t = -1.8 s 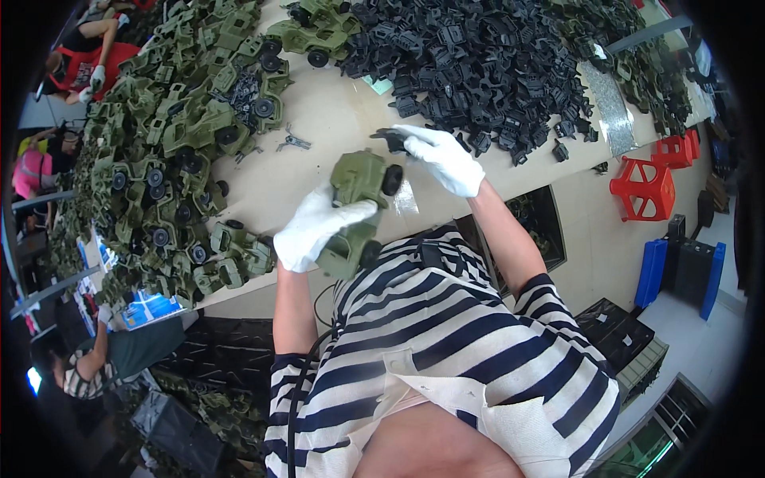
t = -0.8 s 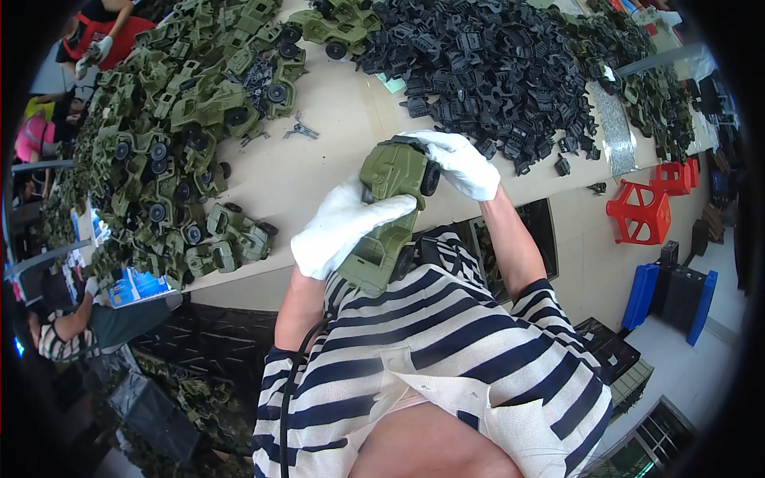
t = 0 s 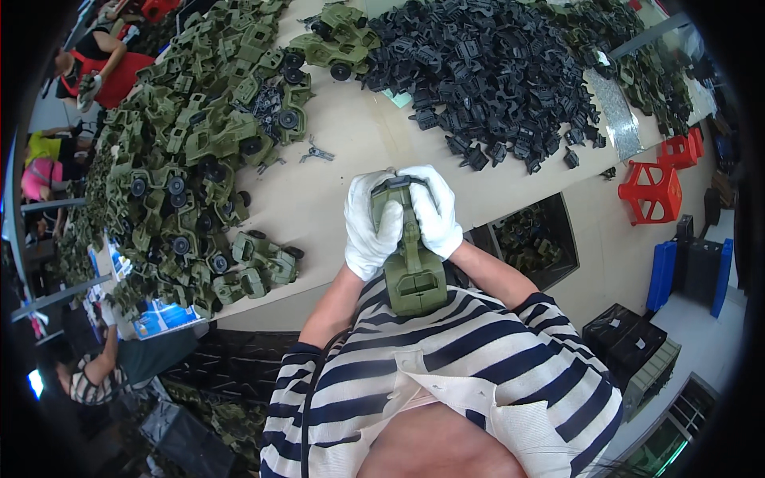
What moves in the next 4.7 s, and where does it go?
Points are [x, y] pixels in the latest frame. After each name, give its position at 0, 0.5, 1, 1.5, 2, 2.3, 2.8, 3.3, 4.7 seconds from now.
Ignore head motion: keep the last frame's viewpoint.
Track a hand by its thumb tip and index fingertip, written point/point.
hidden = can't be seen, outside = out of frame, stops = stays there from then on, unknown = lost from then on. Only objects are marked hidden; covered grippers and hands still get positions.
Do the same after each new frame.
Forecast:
green toy vehicle: [409, 245] [540, 236] hidden hidden hidden hidden hidden hidden hidden
green toy vehicle: [225, 137] [225, 137] [306, 123] [384, 193] [376, 201] [408, 218] [414, 220] [425, 209] hidden
black plastic grille piece: hidden hidden [479, 160] [464, 189] [439, 155] [425, 148] [429, 153] [427, 144] hidden
left hand: [406, 204]/[388, 175] [263, 143]/[236, 116] [334, 141]/[298, 110] [404, 194]/[358, 159] [401, 193]/[372, 154] [430, 201]/[409, 162] [439, 202]/[420, 164] [450, 200]/[402, 154] [260, 175]/[235, 174]
right hand: [412, 189]/[406, 175] [570, 206]/[566, 212] [482, 166]/[495, 159] [471, 205]/[476, 192] [443, 169]/[436, 150] [444, 151]/[417, 144] [451, 155]/[424, 147] [448, 136]/[421, 145] [571, 191]/[585, 189]

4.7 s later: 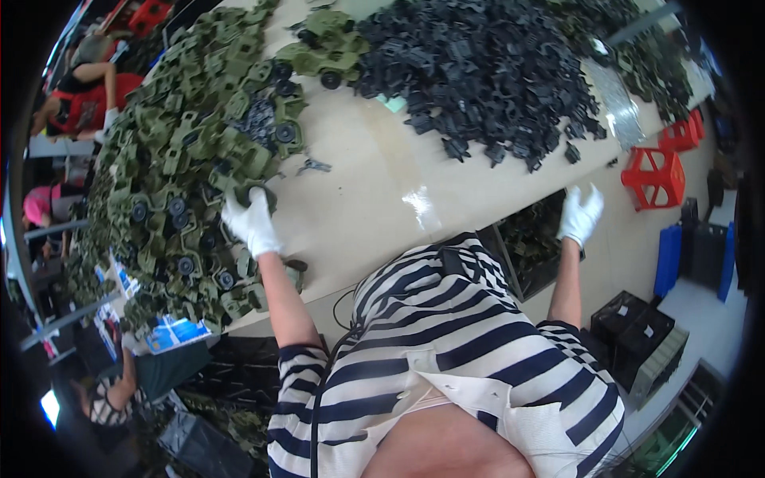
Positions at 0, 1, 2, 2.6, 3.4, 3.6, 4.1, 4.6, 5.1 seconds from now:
green toy vehicle: [245, 195] [347, 205] [409, 226] [414, 225] [418, 236] [423, 240] [433, 219] hidden hidden
green toy vehicle: [247, 153] [247, 153] [247, 153] [247, 153] [247, 153] [247, 153] [247, 153] [256, 161] [324, 185]
black plastic grille piece: [455, 148] [451, 180] [415, 150] [421, 156] [410, 169] [416, 175] hidden hidden hidden
left hand: [258, 190]/[233, 191] [361, 205]/[316, 185] [419, 216]/[397, 196] [427, 213]/[407, 196] [413, 207]/[397, 158] [402, 190]/[406, 170] [390, 165]/[376, 148] [248, 139]/[251, 151] [335, 185]/[320, 174]
right hand: [574, 188]/[587, 186] [461, 187]/[465, 166] [436, 156]/[414, 145] [443, 161]/[422, 153] [429, 162]/[410, 162] [425, 192]/[418, 168] [443, 192]/[461, 154] [557, 188]/[575, 181] [448, 166]/[451, 154]

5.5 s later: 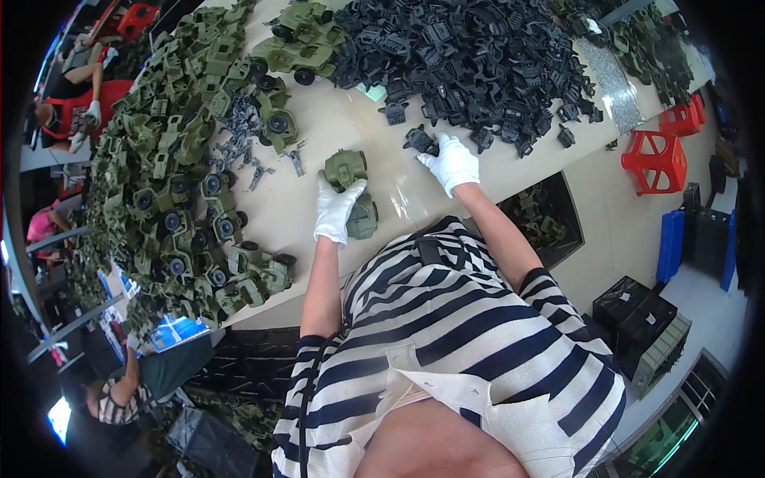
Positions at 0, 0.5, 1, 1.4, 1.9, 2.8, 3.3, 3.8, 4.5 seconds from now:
green toy vehicle: [351, 191] [374, 220] [373, 225] [374, 223] [395, 212] [530, 201] hidden hidden hidden
green toy vehicle: [275, 115] [275, 115] [275, 115] [275, 115] [275, 115] [275, 115] [291, 137] [344, 202] [380, 219]
black plastic grille piece: [420, 140] [394, 153] [387, 153] [383, 153] [374, 149] hidden hidden hidden hidden
black plastic grille piece: hidden hidden hidden hidden hidden [417, 146] [419, 142] [421, 150] [392, 145]
left hand: [361, 184]/[339, 170] [387, 216]/[384, 184] [393, 211]/[390, 189] [392, 208]/[390, 190] [400, 195]/[365, 156] [313, 128]/[267, 127] [277, 155]/[288, 145] [347, 193]/[317, 180] [401, 203]/[385, 175]
right hand: [427, 155]/[442, 138] [401, 148]/[396, 140] [412, 157]/[394, 146] [412, 158]/[394, 145] [399, 137]/[379, 144] [555, 159]/[559, 158] [422, 155]/[438, 134] [418, 164]/[426, 136] [409, 147]/[388, 140]

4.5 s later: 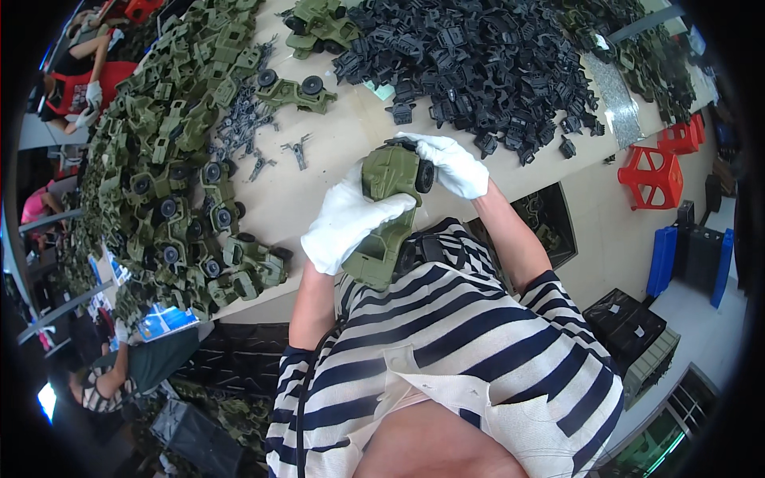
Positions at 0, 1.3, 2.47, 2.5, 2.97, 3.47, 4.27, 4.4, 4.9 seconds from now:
green toy vehicle: [387, 215] [400, 227] hidden hidden hidden hidden hidden hidden hidden
green toy vehicle: [295, 93] [295, 93] [356, 150] [360, 156] [364, 175] [357, 198] [359, 209] [367, 212] [370, 222]
black plastic grille piece: [402, 143] [396, 163] hidden hidden hidden hidden hidden hidden hidden
black plastic grille piece: hidden hidden hidden hidden hidden [436, 145] [439, 142] [420, 144] [399, 154]
left hand: [407, 201]/[392, 173] [392, 184]/[383, 157] [373, 185]/[341, 167] [377, 193]/[342, 173] [381, 170]/[361, 150] [370, 188]/[363, 176] [376, 211]/[363, 171] [386, 217]/[376, 171] [399, 214]/[392, 190]
right hand: [418, 146]/[396, 138] [396, 192]/[400, 152] [466, 129]/[478, 112] [466, 129]/[477, 112] [460, 122]/[487, 98] [454, 165]/[453, 155] [436, 165]/[430, 131] [416, 166]/[403, 134] [421, 162]/[393, 146]

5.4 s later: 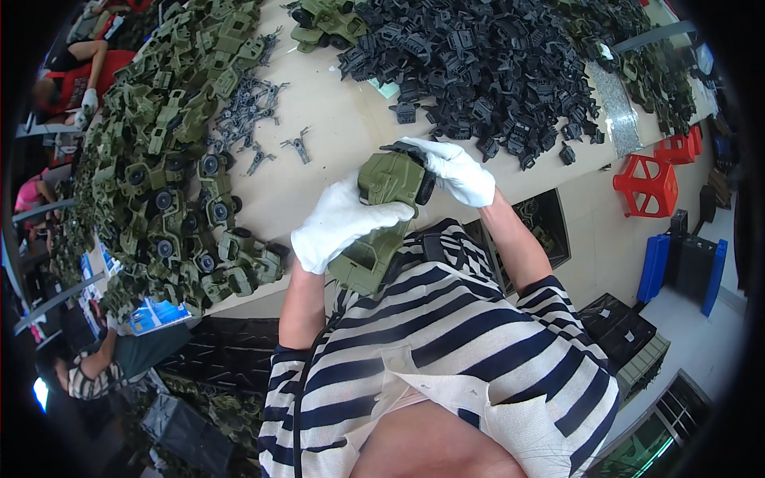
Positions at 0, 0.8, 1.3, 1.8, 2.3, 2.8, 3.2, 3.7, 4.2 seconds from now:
green toy vehicle: [380, 221] [399, 225] [399, 227] hidden hidden hidden hidden hidden hidden
green toy vehicle: [327, 19] [327, 19] [327, 19] [327, 19] [326, 11] [331, 101] [362, 192] [358, 193] [376, 223]
black plastic grille piece: hidden [443, 149] [443, 149] [443, 149] [443, 149] [443, 149] [443, 149] [431, 156] [412, 147]
left hand: [407, 211]/[400, 187] [400, 186]/[367, 132] [390, 164]/[391, 149] [338, 33]/[292, 26] [307, 13]/[286, 5] [309, 107]/[291, 70] [335, 182]/[325, 141] [372, 183]/[347, 156] [395, 217]/[396, 175]
right hand: [428, 159]/[400, 143] [408, 157]/[393, 146] [406, 167]/[409, 150] [564, 187]/[574, 184] [460, 170]/[461, 163] [445, 171]/[452, 159] [456, 171]/[456, 160] [426, 161]/[440, 149] [412, 157]/[397, 143]

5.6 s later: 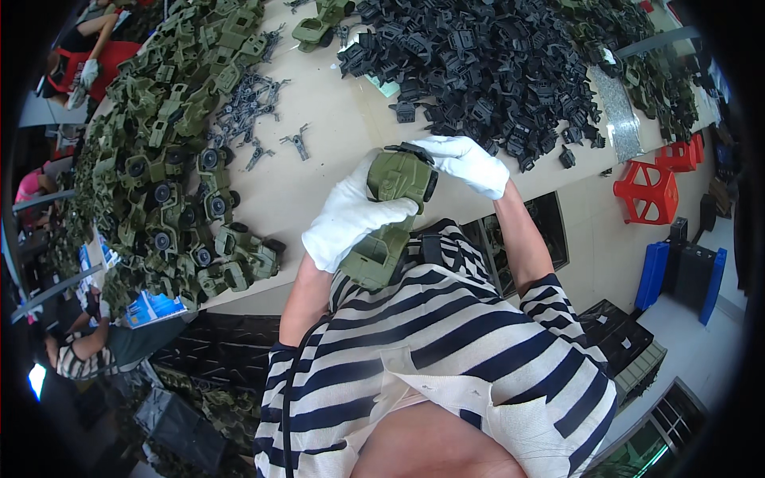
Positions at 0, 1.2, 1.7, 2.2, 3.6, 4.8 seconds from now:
green toy vehicle: [388, 217] [388, 223] [429, 192] hidden hidden hidden
green toy vehicle: [323, 20] [323, 20] [323, 20] [323, 20] [366, 194] [384, 213]
black plastic grille piece: [411, 151] [386, 157] hidden hidden hidden hidden
black plastic grille piece: hidden hidden hidden hidden [428, 151] [395, 146]
left hand: [413, 207]/[403, 163] [384, 188]/[380, 146] [391, 149]/[379, 132] [325, 46]/[293, 22] [375, 181]/[329, 162] [412, 200]/[387, 142]
right hand: [432, 170]/[411, 143] [403, 183]/[399, 145] [464, 147]/[471, 133] [538, 198]/[550, 191] [426, 168]/[428, 144] [428, 139]/[399, 139]

